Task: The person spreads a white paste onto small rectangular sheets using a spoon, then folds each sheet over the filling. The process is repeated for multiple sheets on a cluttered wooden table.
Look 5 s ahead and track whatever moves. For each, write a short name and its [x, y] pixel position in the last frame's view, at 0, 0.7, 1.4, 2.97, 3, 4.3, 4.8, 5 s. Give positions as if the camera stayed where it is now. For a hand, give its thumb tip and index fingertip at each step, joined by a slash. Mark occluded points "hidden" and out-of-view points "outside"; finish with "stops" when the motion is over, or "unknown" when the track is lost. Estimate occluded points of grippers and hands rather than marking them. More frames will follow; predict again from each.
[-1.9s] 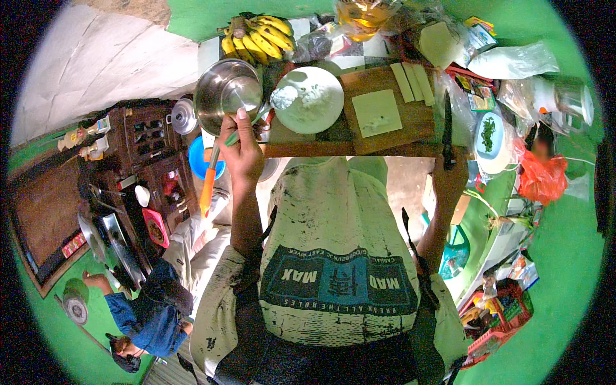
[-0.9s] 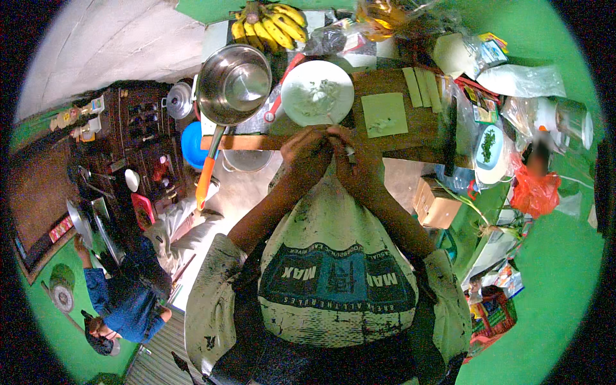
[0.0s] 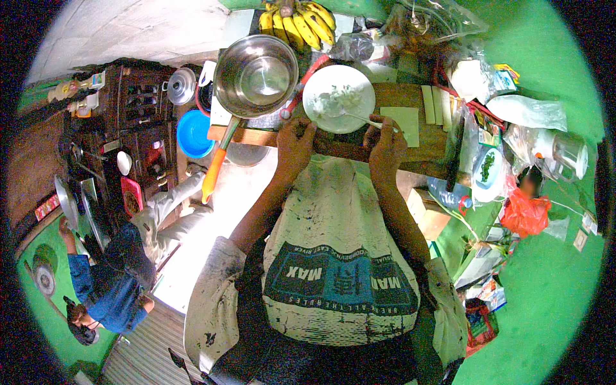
metal spoon: [358, 117] [384, 109] [433, 139] [452, 138] [452, 139] [371, 100] stops
left hand: [314, 124]/[310, 126] [320, 127]/[319, 130] [376, 148]/[362, 136] [389, 145]/[371, 130] [390, 147]/[371, 131] [382, 145]/[372, 134] [390, 134]/[383, 128] [390, 129]/[382, 121]
right hand: [384, 117]/[372, 118] [428, 120]/[410, 114] [464, 152]/[453, 146] [477, 152]/[468, 145] [478, 154]/[469, 147] [417, 140]/[417, 135] [422, 131]/[423, 123] [410, 144]/[406, 131]

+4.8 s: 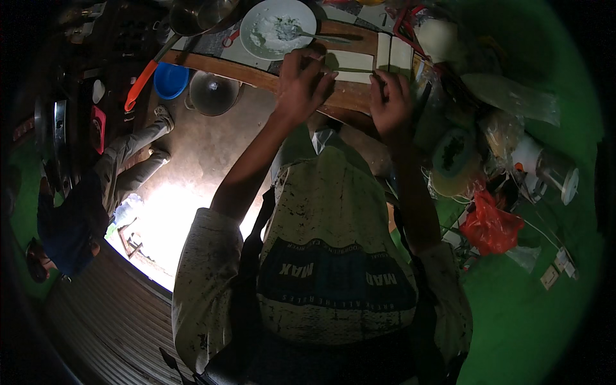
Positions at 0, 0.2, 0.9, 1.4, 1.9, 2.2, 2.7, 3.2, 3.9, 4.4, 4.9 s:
pale square wrapper sheet: [350, 67] [350, 63] [351, 64] [354, 60] [352, 67] [351, 66] [362, 80] [388, 71] [384, 45] [387, 48] [389, 52]
left hand: [332, 77]/[325, 69] [335, 74]/[327, 63] [335, 84]/[338, 72] [334, 68]/[344, 50] [333, 75]/[344, 59] [327, 81]/[339, 64] [340, 78]/[350, 68] [385, 59]/[381, 45] [375, 86]/[389, 61] [380, 65]/[371, 57] [386, 50]/[379, 48]
right hand: [374, 84]/[376, 75] [355, 94]/[352, 77] [362, 88]/[358, 74] [366, 62]/[364, 49] [368, 76]/[359, 65] [369, 91]/[364, 69] [372, 89]/[371, 75] [394, 70]/[393, 69] [379, 84]/[389, 74] [384, 83]/[388, 70] [386, 93]/[388, 77]

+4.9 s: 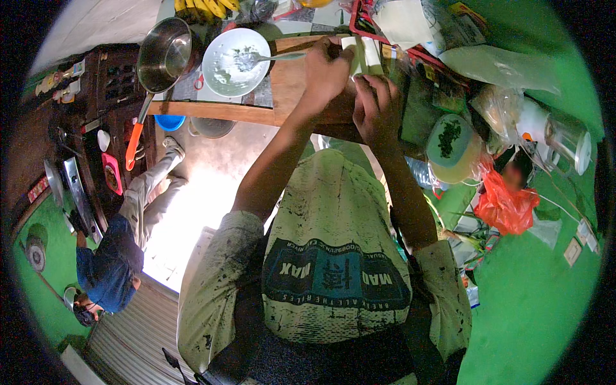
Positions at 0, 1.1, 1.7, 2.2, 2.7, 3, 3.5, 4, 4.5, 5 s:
pale square wrapper sheet: hidden hidden hidden [400, 16] [387, 13] [385, 10] [370, 52] [267, 151] [181, 120] [243, 126]
pale square wrapper sheet: hidden hidden hidden hidden hidden hidden hidden hidden [262, 96] [420, 72]
left hand: [351, 49]/[345, 48] [350, 49]/[330, 30] [354, 46]/[332, 30] [355, 88]/[339, 64] [355, 103]/[345, 86] [357, 110]/[347, 95] [365, 98]/[322, 42] [330, 153]/[302, 60] [232, 139]/[279, 54] [283, 107]/[291, 104]
right hand: [361, 95]/[358, 79] [332, 91]/[350, 59] [332, 94]/[350, 68] [394, 41]/[398, 33] [385, 14]/[391, 11] [386, 8]/[388, 7] [402, 48]/[396, 42] [298, 149]/[290, 127] [249, 122]/[259, 115] [440, 67]/[438, 59]

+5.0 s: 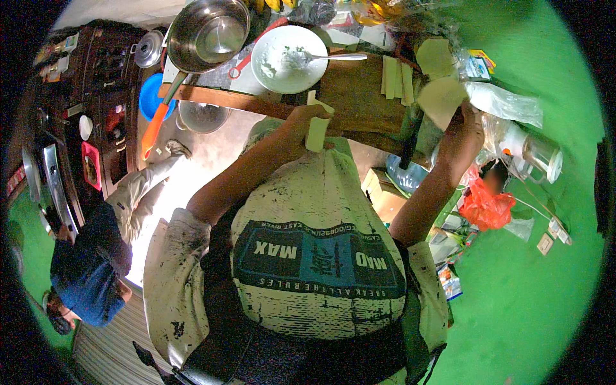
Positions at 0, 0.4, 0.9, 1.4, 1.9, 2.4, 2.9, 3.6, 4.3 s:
metal spoon: [327, 57] [327, 57] [322, 64] [302, 68] [299, 82] [316, 67] [337, 63] [394, 97] [361, 120]
pale square wrapper sheet: [317, 125] [344, 111] [345, 102] stops
pale square wrapper sheet: [442, 100] [437, 62] stops
left hand: [333, 111]/[331, 109] [341, 108]/[340, 109] [285, 94]/[270, 86] [285, 87]/[270, 79] [289, 90]/[271, 81] [294, 88]/[274, 79] [307, 102]/[300, 93] [332, 113]/[327, 95] [326, 123]/[328, 91]
right hand: [463, 102]/[460, 94] [345, 62]/[354, 42] [334, 84]/[337, 69] [305, 92]/[310, 73] [308, 93]/[304, 84] [335, 86]/[325, 80] [369, 86]/[355, 77] [425, 125]/[412, 114] [385, 137]/[372, 132]

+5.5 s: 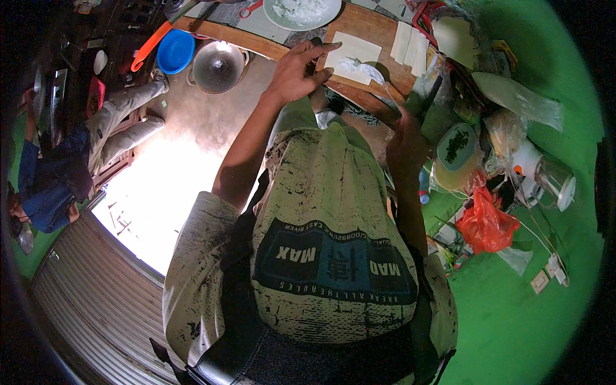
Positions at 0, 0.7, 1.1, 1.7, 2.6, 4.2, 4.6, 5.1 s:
metal spoon: [387, 90] [417, 120] [384, 102] [384, 113] [374, 98] [363, 120] [366, 93] [393, 116]
right hand: [398, 120]/[398, 105] [427, 144]/[427, 134] [391, 126]/[391, 121] [384, 134]/[383, 130] [366, 122]/[373, 111] [371, 141]/[371, 133] [379, 115]/[378, 108] [407, 140]/[405, 132]

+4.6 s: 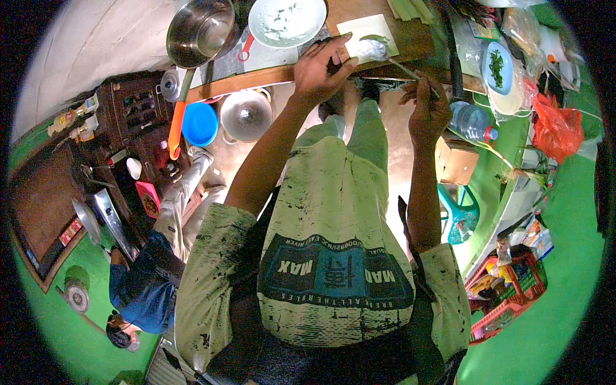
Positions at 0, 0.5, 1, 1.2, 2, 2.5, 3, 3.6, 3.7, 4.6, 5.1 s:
metal spoon: [398, 64] [432, 73] [424, 51] [426, 58] [416, 53] [419, 73] [438, 65] [436, 58] [427, 47] [428, 52] [444, 78]
pale square wrapper sheet: [368, 38] [368, 38] [376, 37] [371, 39] [369, 48] [370, 55] [375, 50] [370, 37] [374, 39] [375, 39] [363, 35]
left hand: [357, 64]/[349, 36] [357, 64]/[349, 39] [358, 37]/[360, 25] [366, 14]/outside [352, 44]/[355, 44] [351, 50]/[356, 51] [367, 49]/[355, 41] [339, 24]/[356, 24] [345, 25]/[359, 25] [347, 25]/[365, 25] [329, 22]/[348, 21]
right hand: [421, 79]/[415, 73] [457, 88]/[450, 81] [454, 74]/[448, 69] [458, 82]/[448, 78] [448, 58]/[429, 67] [456, 79]/[439, 89] [483, 80]/[463, 91] [475, 78]/[462, 82] [470, 64]/[451, 71] [471, 76]/[458, 81] [491, 102]/[474, 106]

